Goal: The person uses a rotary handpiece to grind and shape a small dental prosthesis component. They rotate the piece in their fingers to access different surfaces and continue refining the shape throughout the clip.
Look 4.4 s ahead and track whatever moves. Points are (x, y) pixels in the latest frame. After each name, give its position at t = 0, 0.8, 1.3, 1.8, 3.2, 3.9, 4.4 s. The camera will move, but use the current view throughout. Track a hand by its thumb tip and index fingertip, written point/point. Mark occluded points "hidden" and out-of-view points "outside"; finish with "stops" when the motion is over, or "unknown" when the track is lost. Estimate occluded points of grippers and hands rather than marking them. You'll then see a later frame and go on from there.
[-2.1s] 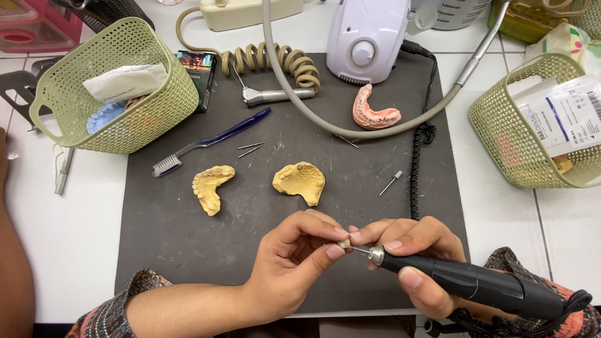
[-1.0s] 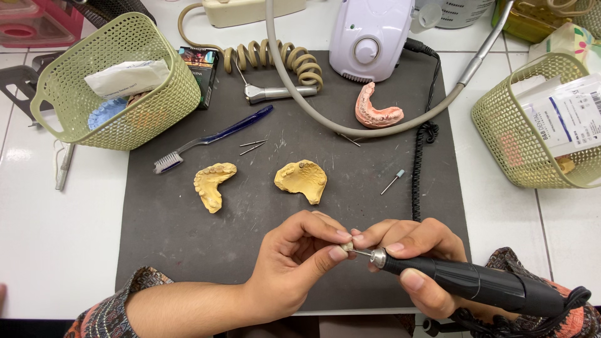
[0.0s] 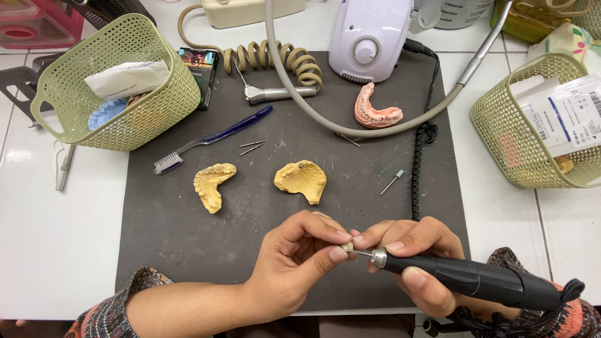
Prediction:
black rotary handpiece: (464, 277) (466, 281) (465, 284) (463, 292) (453, 306) stops
left hand: (339, 254)/(341, 241) (337, 254)/(339, 239) (339, 257)/(337, 240) (341, 258)/(336, 242) (347, 259)/(337, 255) stops
right hand: (414, 270)/(400, 247) (415, 270)/(400, 249) (411, 269)/(400, 248) (409, 278)/(398, 252) (402, 290)/(399, 264) stops

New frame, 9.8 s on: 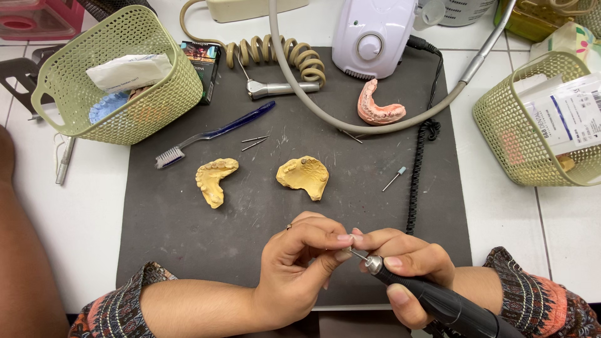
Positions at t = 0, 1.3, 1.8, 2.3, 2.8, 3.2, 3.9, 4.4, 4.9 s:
black rotary handpiece: (441, 303) (491, 236) (468, 218) (445, 236) (454, 233) (532, 277) outside outside outside
small tooth-colored dental crown: (347, 247) (389, 202) (365, 197) (340, 190) (345, 185) (416, 232) (435, 323) (446, 336) outside
left hand: (343, 255)/(344, 244) (386, 212)/(391, 198) (362, 209)/(366, 191) (335, 200)/(340, 183) (342, 196)/(347, 178) (404, 242)/(430, 223) (415, 330)/(429, 312) outside/(446, 326) outside/(427, 336)
right hand: (396, 285)/(395, 259) (447, 190)/(439, 181) (426, 184)/(418, 175) (402, 206)/(396, 191) (410, 198)/(404, 183) (476, 212)/(473, 188) outside outside outside

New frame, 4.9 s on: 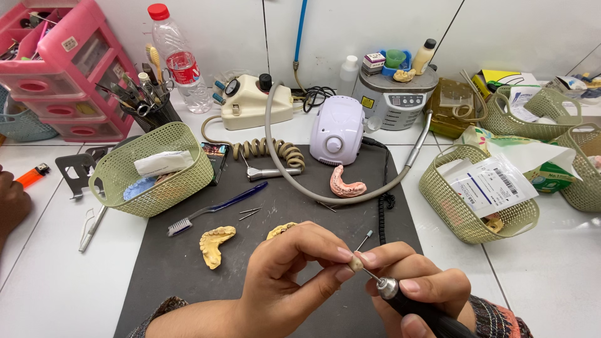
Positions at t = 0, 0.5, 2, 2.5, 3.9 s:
left hand: (345, 273)/(342, 257) (347, 272)/(348, 257) (343, 259)/(345, 246) stops
right hand: (414, 311)/(411, 285) (406, 313)/(410, 285) (401, 297)/(402, 277) (396, 296)/(402, 274) (397, 298)/(401, 280)

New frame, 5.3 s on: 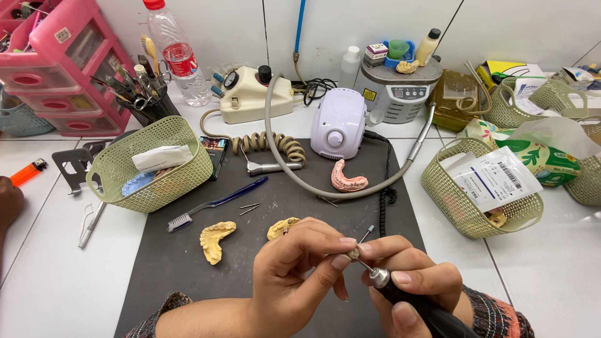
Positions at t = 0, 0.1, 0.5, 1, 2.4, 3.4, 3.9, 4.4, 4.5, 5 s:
black rotary handpiece: (424, 311) (425, 309) (424, 311) (423, 310) (426, 303) (381, 280) (382, 286) stops
small tooth-colored dental crown: (353, 254) (354, 254) (353, 253) (353, 252) (350, 243) (311, 233) (314, 240) stops
left hand: (341, 259)/(346, 246) (343, 259)/(347, 246) (342, 258)/(345, 241) (341, 259)/(343, 245) (341, 251)/(341, 234) (308, 240)/(309, 229) (314, 248)/(309, 238) (311, 245)/(310, 239) stops
right hand: (401, 294)/(403, 275) (406, 298)/(407, 278) (405, 297)/(406, 278) (402, 297)/(403, 277) (405, 291)/(401, 268) (343, 258)/(342, 243) (343, 262)/(343, 247) stops

